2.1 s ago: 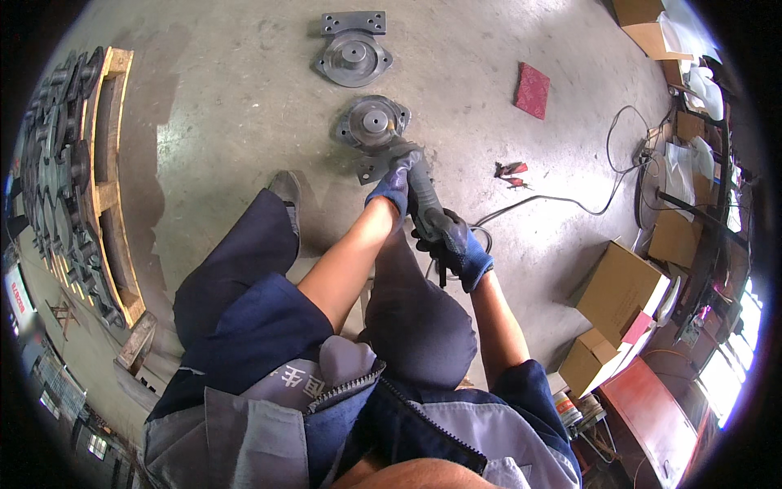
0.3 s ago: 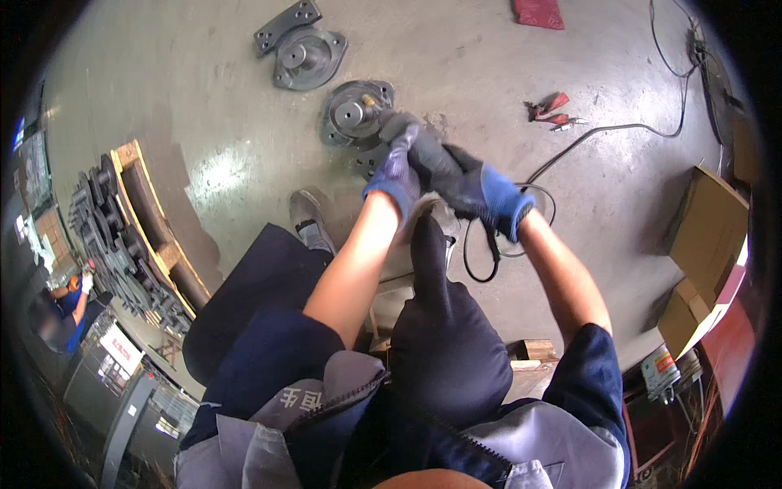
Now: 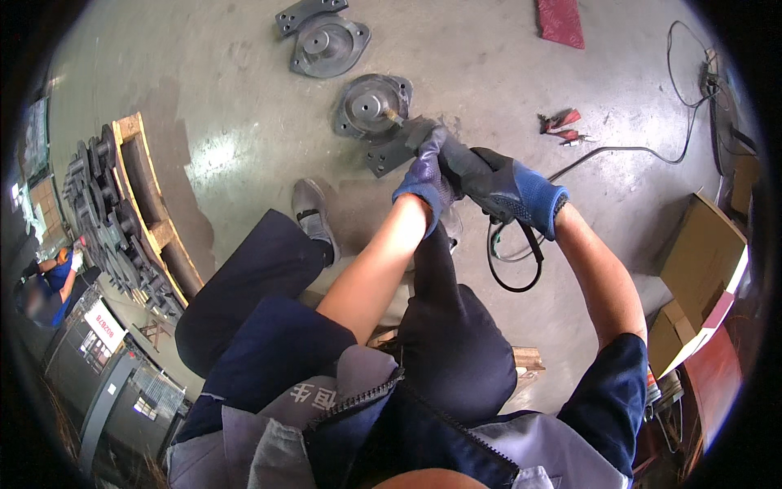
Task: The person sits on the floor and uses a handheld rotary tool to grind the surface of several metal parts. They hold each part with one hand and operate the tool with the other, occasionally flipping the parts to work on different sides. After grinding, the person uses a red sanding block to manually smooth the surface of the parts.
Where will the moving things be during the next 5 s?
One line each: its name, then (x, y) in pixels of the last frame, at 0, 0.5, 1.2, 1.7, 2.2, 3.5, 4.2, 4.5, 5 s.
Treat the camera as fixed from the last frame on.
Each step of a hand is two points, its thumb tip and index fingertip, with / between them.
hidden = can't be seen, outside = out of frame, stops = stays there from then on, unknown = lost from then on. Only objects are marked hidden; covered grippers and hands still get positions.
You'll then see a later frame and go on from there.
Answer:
gray corded rotary grinder: (455, 154) (442, 154) (438, 179) (441, 170) (418, 172) (434, 106) (483, 214) (473, 220) (445, 184)
gray metal flanged bracket: (376, 116) (376, 116) (376, 116) (376, 116) (376, 116) (376, 116) (386, 127) (391, 140) (397, 138)
left hand: (436, 129)/(456, 141) (428, 124)/(439, 138) (427, 149)/(439, 161) (423, 139)/(448, 147) (399, 144)/(426, 150) (412, 91)/(443, 98) (379, 133)/(369, 100) (397, 160)/(374, 146) (381, 168)/(371, 123)
right hand: (468, 180)/(464, 163) (452, 186)/(455, 159) (437, 210)/(443, 191) (445, 199)/(449, 177) (416, 201)/(424, 174) (441, 127)/(443, 98) (501, 255)/(506, 222) (489, 259)/(492, 231) (457, 216)/(462, 185)

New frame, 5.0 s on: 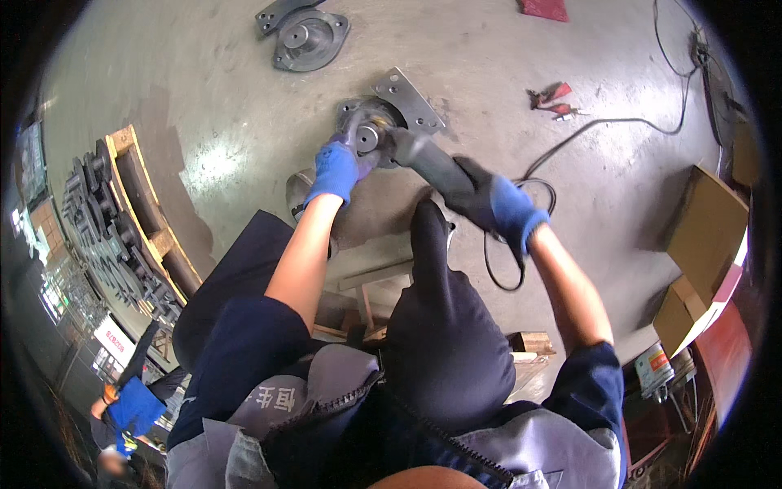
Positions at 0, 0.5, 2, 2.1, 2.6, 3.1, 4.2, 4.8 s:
gray corded rotary grinder: (435, 165) (421, 189) (452, 168) (447, 170) (442, 192) (441, 176) (451, 193) (433, 180)
gray metal flanged bracket: (384, 125) (378, 125) (378, 125) (378, 125) (378, 125) (378, 125) (377, 123) (368, 122)
left hand: (371, 157)/(357, 113) (372, 176)/(376, 192) (424, 153)/(452, 144) (421, 157)/(452, 151) (418, 169)/(442, 167) (416, 145)/(441, 149) (385, 138)/(355, 118) (409, 148)/(428, 144)
right hand: (450, 197)/(453, 166) (440, 217)/(446, 187) (479, 193)/(471, 161) (474, 203)/(471, 171) (458, 225)/(465, 186) (455, 210)/(459, 159) (481, 223)/(477, 214) (445, 210)/(451, 190)

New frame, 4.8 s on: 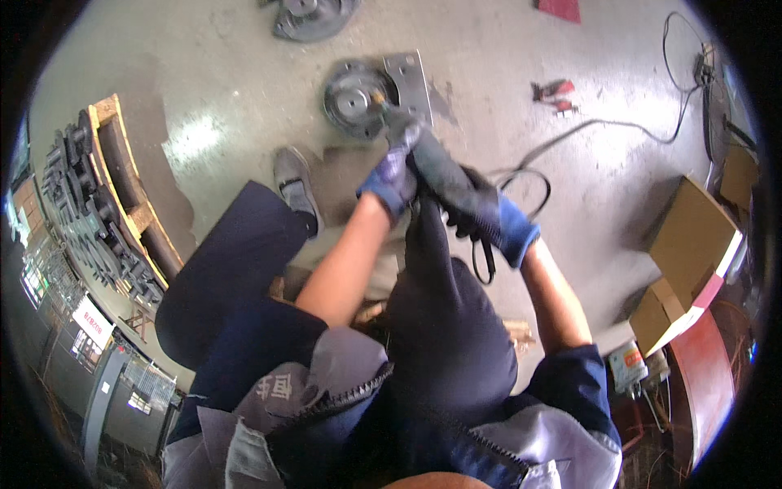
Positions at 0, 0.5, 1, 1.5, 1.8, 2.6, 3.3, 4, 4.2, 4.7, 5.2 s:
gray corded rotary grinder: (433, 161) (434, 167) (428, 146) (413, 128) (413, 137) (420, 162) (419, 159) (413, 141) (426, 161) (430, 168) (434, 174)
left hand: (410, 127)/(427, 125) (412, 121)/(429, 125) (414, 110)/(440, 117) (399, 96)/(431, 94) (404, 106)/(440, 106) (408, 123)/(437, 124) (399, 121)/(438, 122) (396, 108)/(432, 107) (407, 123)/(438, 122) (410, 127)/(439, 127) (411, 130)/(438, 133)
right hand: (447, 192)/(450, 173) (459, 201)/(459, 170) (464, 182)/(466, 155) (462, 159)/(461, 136) (461, 174)/(465, 149) (454, 196)/(464, 163) (446, 193)/(456, 168) (451, 176)/(454, 151) (458, 195)/(462, 169) (459, 199)/(464, 174) (458, 209)/(459, 184)

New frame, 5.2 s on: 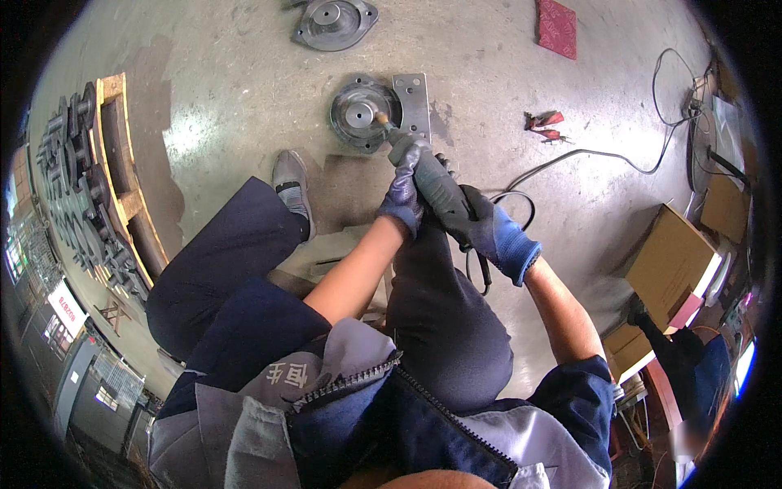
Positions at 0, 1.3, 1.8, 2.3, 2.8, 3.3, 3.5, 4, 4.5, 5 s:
gray corded rotary grinder: (436, 185) (505, 153) (504, 155) (518, 160) (509, 156) stops
gray metal flanged bracket: (374, 112) (374, 108) (377, 97) (376, 96) (381, 97) (383, 91) (383, 91) (383, 91) (382, 101) (383, 109)
red sanding pad: (557, 27) (557, 27) (557, 27) (557, 27) (558, 22) (507, 31) (459, 111) (425, 86) (388, 82) (396, 76)
left hand: (411, 147)/(434, 152) (371, 130)/(340, 101) (362, 100)/(380, 67) (382, 140)/(343, 117) (381, 138)/(359, 119) (431, 124)/(404, 85) (466, 148)/(458, 105) (404, 137)/(385, 120) (386, 157)/(371, 127) (397, 164)/(373, 132)
right hand: (450, 222)/(452, 199) (485, 171)/(493, 173) (483, 175)/(493, 181) (493, 181)/(501, 185) (539, 43)/(574, 30) (529, 68)/(529, 62) (478, 148)/(477, 127) (429, 101)/(432, 87) (397, 87)/(394, 79) (400, 87)/(402, 84)

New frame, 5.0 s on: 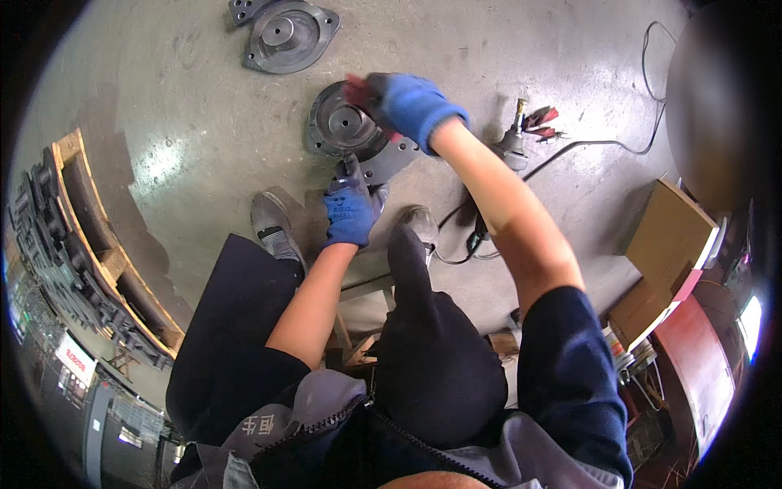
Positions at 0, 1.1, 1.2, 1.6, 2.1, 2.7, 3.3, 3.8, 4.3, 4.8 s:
gray metal flanged bracket: (354, 128) (355, 132) (357, 134) (359, 129) (355, 116) (360, 121) (357, 102) (363, 104) stops
red sanding pad: (367, 100) (367, 183) (370, 211) (406, 154) (343, 115) (396, 123) (386, 128) (384, 142) (502, 78) (466, 38)
left hand: (379, 187)/(348, 156) (340, 158)/(331, 117) (338, 159)/(332, 117) (343, 158)/(334, 120) (366, 149)/(330, 122) (344, 161)/(350, 113) (354, 141)/(348, 97) (320, 170)/(294, 151) (192, 330)/(124, 305) (310, 368)/(306, 365)
right hand: (372, 106)/(373, 100) (365, 188)/(369, 190) (368, 199)/(374, 199) (417, 160)/(418, 156) (359, 122)/(363, 114) (400, 124)/(402, 120) (385, 149)/(387, 137) (382, 145)/(388, 146) (503, 70)/(500, 77) outside

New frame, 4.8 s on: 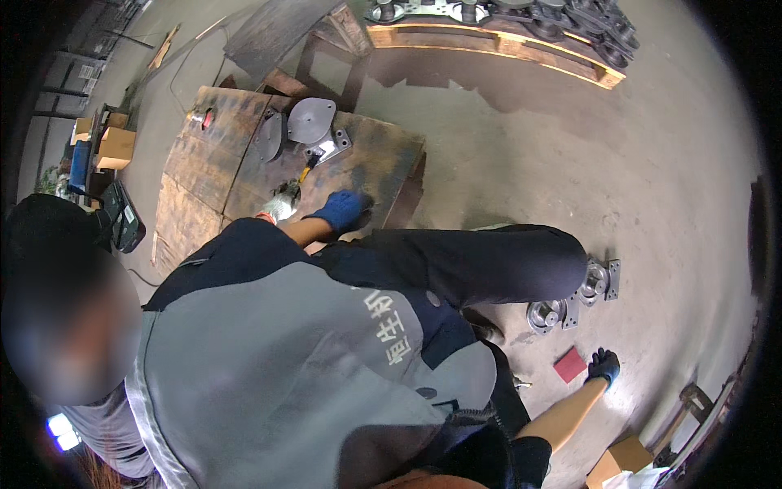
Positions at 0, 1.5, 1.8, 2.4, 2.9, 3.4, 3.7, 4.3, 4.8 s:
gray metal flanged bracket: (550, 314) (577, 212) stops
gray metal flanged bracket: (271, 136) (271, 136) (271, 136) (271, 136) (268, 136) (271, 137) (267, 144) (316, 211) (519, 183)
left hand: (368, 214)/(367, 207) (403, 231)/(397, 227) (416, 215)/(413, 208) (399, 162)/(395, 152) (281, 147)/(276, 143) (284, 150)/(277, 145) (264, 153)/(260, 149) (304, 202)/(295, 204) (503, 175)/(500, 164)
right hand: (612, 352)/(606, 349) (592, 218)/(589, 215) (602, 276)/(599, 276) (605, 317)/(604, 318) (632, 355)/(631, 355) (628, 404)/(626, 406) (615, 419)/(614, 420) (580, 404)/(578, 403) (506, 388)/(505, 384)

